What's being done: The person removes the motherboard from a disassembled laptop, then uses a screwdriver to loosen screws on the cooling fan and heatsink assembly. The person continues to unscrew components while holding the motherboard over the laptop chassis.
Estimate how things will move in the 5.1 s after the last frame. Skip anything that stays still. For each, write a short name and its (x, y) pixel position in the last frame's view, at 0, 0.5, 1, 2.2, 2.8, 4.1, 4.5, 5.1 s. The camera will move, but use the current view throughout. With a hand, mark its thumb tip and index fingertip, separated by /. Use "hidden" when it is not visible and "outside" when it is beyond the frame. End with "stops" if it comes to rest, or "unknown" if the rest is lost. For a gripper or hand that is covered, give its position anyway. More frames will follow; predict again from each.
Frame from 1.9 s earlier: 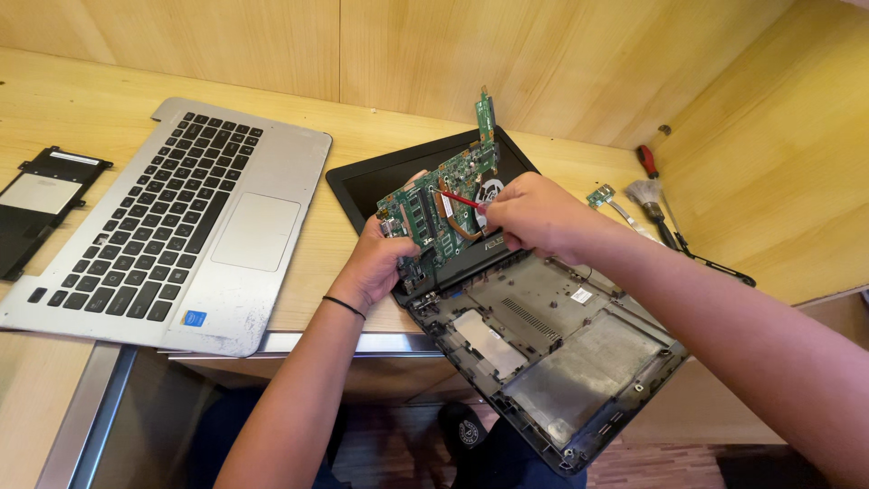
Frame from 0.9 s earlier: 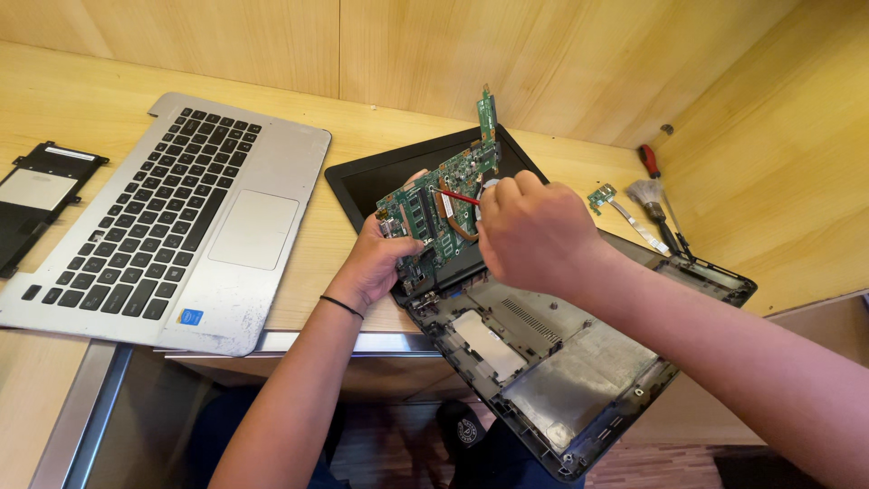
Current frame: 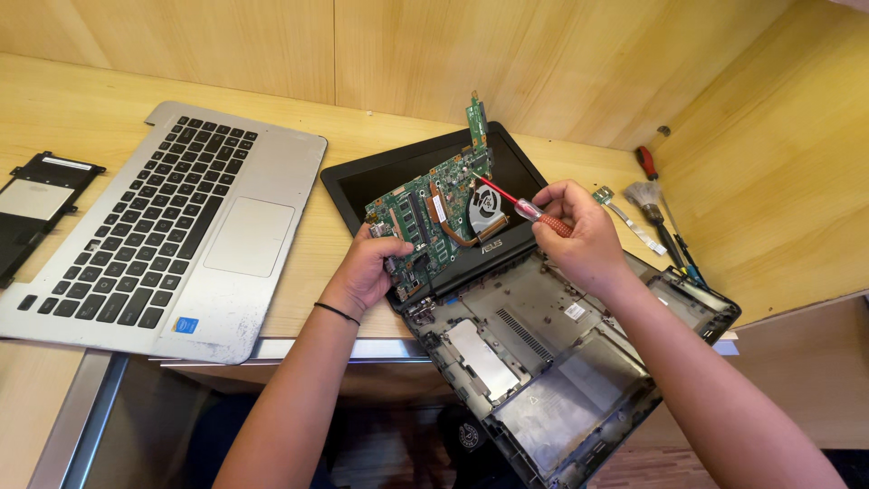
green motherboard with cooling fan: (434, 215) (433, 217) (432, 228) (406, 255) (413, 265) stops
red screwdriver with clear collar: (527, 211) (524, 218) (570, 184) (684, 336) (649, 238) (613, 222) (641, 235) (637, 237)
black laptop chassis with hinged screen: (493, 278) (497, 271) (518, 261) (503, 253) (489, 242) stops
left hand: (411, 255)/(407, 222) (406, 256)/(400, 221) (413, 288)/(402, 250) (416, 324)/(393, 342) (440, 330)/(428, 324) (434, 322)/(424, 310) (431, 324)/(426, 311) (432, 327)/(425, 321)
right hand: (538, 230)/(535, 204) (535, 236)/(537, 215) (580, 196)/(582, 178) (699, 371)/(705, 337) (652, 269)/(665, 241) (619, 251)/(622, 220) (647, 264)/(652, 233) (642, 265)/(648, 237)

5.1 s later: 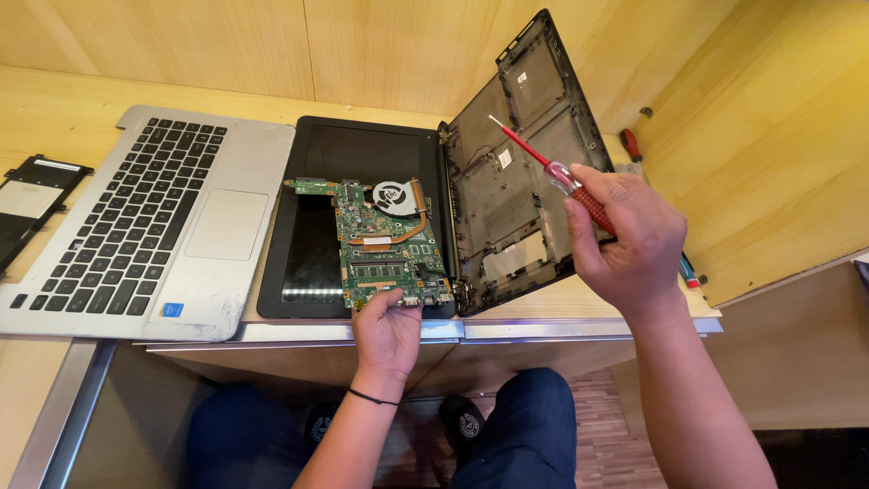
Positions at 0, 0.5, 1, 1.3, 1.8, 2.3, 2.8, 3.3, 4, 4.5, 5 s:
red screwdriver with clear collar: (558, 174) (585, 176) (544, 199) (498, 223) (407, 202) (393, 202) (393, 200) (395, 198) (397, 200) (369, 197) (385, 200)
left hand: (402, 294)/(395, 289) (398, 289)/(380, 274) (350, 261)/(344, 221) (352, 242)/(345, 216) (353, 244)/(359, 203) (354, 246)/(363, 200) (353, 246)/(362, 199) (355, 245)/(359, 200) (359, 249)/(359, 197) (360, 246)/(353, 198) (366, 253)/(359, 200)
right hand: (565, 200)/(567, 172) (593, 201)/(603, 178) (551, 218)/(552, 199) (551, 226)/(507, 206) (432, 209)/(429, 204) (408, 203)/(413, 203) (406, 201)/(410, 199) (410, 198)/(413, 195) (417, 199)/(410, 193) (370, 167)/(365, 168) (395, 191)/(403, 190)

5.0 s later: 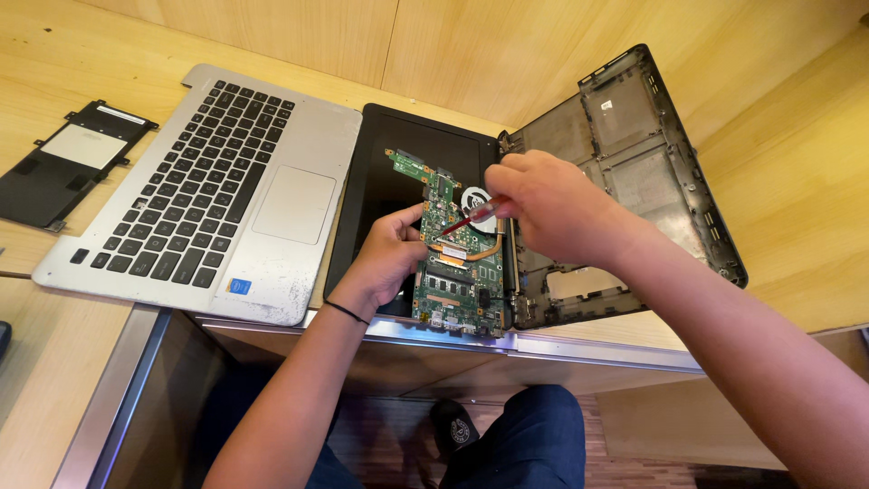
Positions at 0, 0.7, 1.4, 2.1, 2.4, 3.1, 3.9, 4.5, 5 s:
red screwdriver with clear collar: (482, 212) (474, 214) (475, 215) (468, 216) (463, 220) (462, 221) (462, 223) (456, 226) (452, 229)
right hand: (496, 205)/(502, 204) (483, 211)/(498, 203) (483, 213)/(501, 205) (474, 215)/(496, 182) (492, 209)/(489, 198) (478, 203)/(472, 209) (489, 206)/(498, 215) (471, 210)/(477, 214) (486, 205)/(492, 216)

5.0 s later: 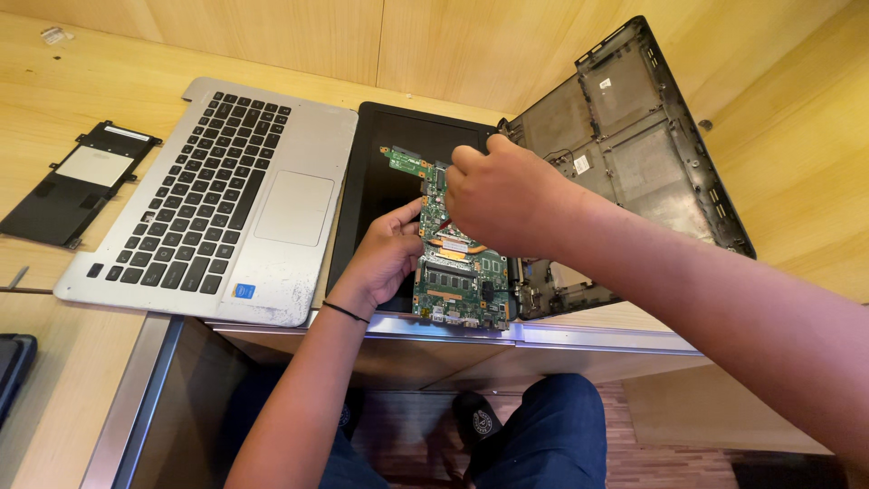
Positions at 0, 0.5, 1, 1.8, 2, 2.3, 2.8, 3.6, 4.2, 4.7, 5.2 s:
red screwdriver with clear collar: (447, 223) (450, 219) (449, 218) (450, 215) (448, 219) (451, 217) (452, 214) hidden hidden hidden (470, 217)
right hand: (480, 196)/(487, 207) (481, 201)/(491, 210) (484, 197)/(486, 208) (475, 187)/(483, 199) (473, 189)/(481, 200) (477, 191)/(487, 204) (476, 188)/(485, 200) (477, 195)/(470, 208) (468, 195)/(468, 206) (468, 198)/(472, 208) (514, 192)/(504, 200)

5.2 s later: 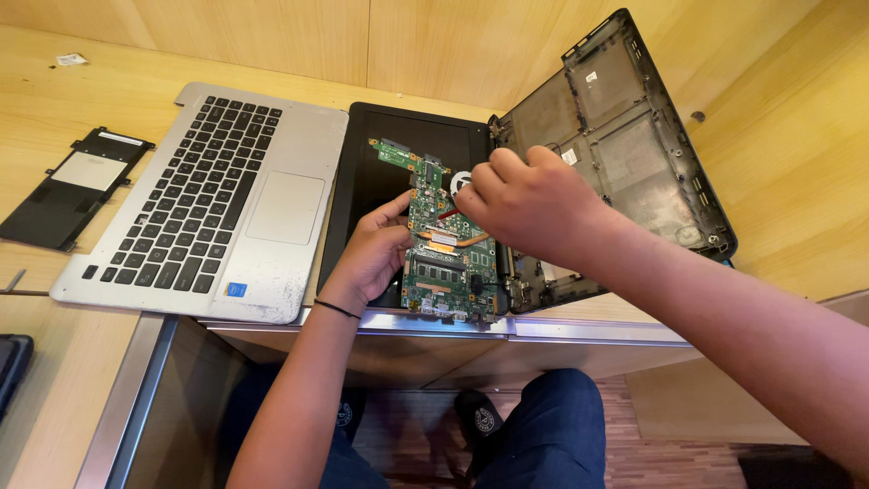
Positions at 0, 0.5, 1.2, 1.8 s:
red screwdriver with clear collar: (455, 211) (489, 203) (438, 211) (495, 172)
right hand: (497, 184)/(487, 193) (506, 221)/(499, 215) (435, 224)/(437, 222) (491, 192)/(491, 185)

